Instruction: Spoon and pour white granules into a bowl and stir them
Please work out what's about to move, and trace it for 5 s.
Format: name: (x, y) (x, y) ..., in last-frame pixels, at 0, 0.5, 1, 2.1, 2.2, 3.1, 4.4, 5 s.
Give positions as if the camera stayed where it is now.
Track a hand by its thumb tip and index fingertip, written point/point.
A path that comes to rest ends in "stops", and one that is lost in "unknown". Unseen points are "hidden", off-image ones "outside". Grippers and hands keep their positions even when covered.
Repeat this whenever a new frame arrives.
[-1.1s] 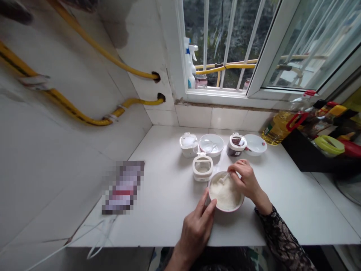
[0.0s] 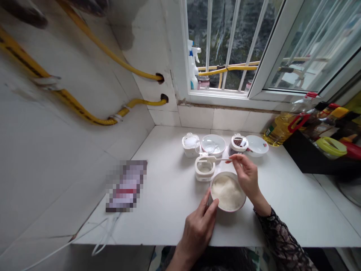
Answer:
small white plastic spoon: (219, 160) (229, 173) (226, 178) (217, 165) (225, 166) (226, 177) (227, 169) (225, 178)
right hand: (233, 160)/(228, 160) (240, 166)/(236, 169) (236, 168)/(233, 171) (232, 166)/(224, 168) (239, 164)/(233, 166) (236, 168)/(232, 170) (240, 164)/(235, 166) (236, 168)/(232, 171)

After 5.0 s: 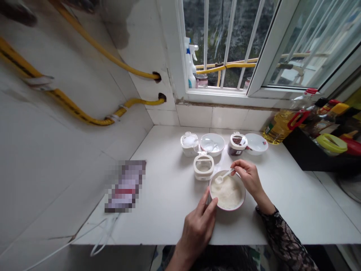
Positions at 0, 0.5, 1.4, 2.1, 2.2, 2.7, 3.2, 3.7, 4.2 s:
small white plastic spoon: (225, 176) (227, 173) (225, 177) (226, 175) (227, 175) (218, 158) (227, 172) (223, 177) (227, 174)
right hand: (235, 166)/(231, 169) (237, 164)/(235, 165) (233, 170)/(228, 174) (236, 166)/(233, 169) (237, 166)/(234, 168) (232, 159)/(227, 159) (237, 164)/(233, 168) (233, 168)/(229, 171) (237, 165)/(235, 167)

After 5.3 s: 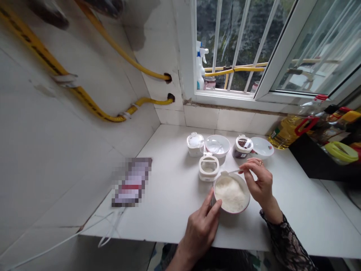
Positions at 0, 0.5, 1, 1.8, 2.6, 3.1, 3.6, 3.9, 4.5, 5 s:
small white plastic spoon: (231, 172) (231, 179) (228, 180) (229, 165) (230, 178) (230, 179) (231, 178) (232, 177) (225, 162) (225, 166)
right hand: (244, 169)/(239, 171) (239, 178)/(233, 180) (239, 172)/(235, 176) (242, 162)/(239, 162) (239, 172)/(234, 175) (240, 170)/(237, 172) (242, 169)/(240, 170) (242, 169)/(240, 170) (239, 158)/(236, 159) (240, 165)/(234, 166)

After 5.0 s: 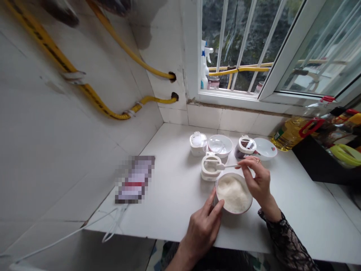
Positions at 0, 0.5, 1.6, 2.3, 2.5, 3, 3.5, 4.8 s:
small white plastic spoon: (227, 166) (228, 181) (223, 161) (228, 179) (228, 181) (234, 177) (234, 175) (230, 179)
right hand: (243, 166)/(237, 167) (235, 172)/(231, 176) (236, 164)/(232, 164) (238, 173)/(232, 176) (237, 173)/(232, 176) (244, 168)/(241, 170) (243, 166)/(241, 167) (240, 170)/(236, 173)

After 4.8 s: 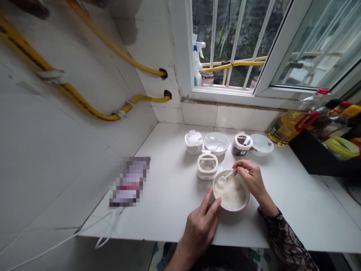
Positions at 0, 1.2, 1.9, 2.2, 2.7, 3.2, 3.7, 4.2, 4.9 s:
small white plastic spoon: (227, 176) (214, 165) (226, 178) (229, 176) (231, 174) (228, 164) (218, 164) (225, 179) (230, 175)
right hand: (237, 167)/(233, 170) (229, 167)/(219, 169) (235, 169)/(231, 173) (239, 166)/(235, 169) (241, 165)/(238, 167) (239, 160)/(237, 160) (234, 165)/(226, 166) (233, 171)/(228, 175) (240, 165)/(238, 167)

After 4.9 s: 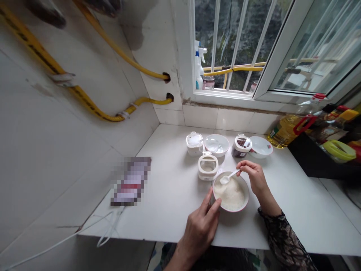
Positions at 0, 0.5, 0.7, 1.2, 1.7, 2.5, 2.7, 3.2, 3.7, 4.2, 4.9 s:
small white plastic spoon: (230, 176) (221, 158) (214, 167) (231, 174) (229, 179) (229, 178) (230, 177) (232, 175) (231, 171) (215, 168) (231, 183)
right hand: (240, 167)/(237, 168) (235, 160)/(232, 159) (228, 168)/(219, 169) (241, 168)/(237, 171) (237, 174)/(232, 178) (240, 169)/(236, 173) (241, 168)/(238, 171) (242, 167)/(239, 168) (241, 164)/(238, 165) (231, 169)/(221, 171) (240, 174)/(234, 179)

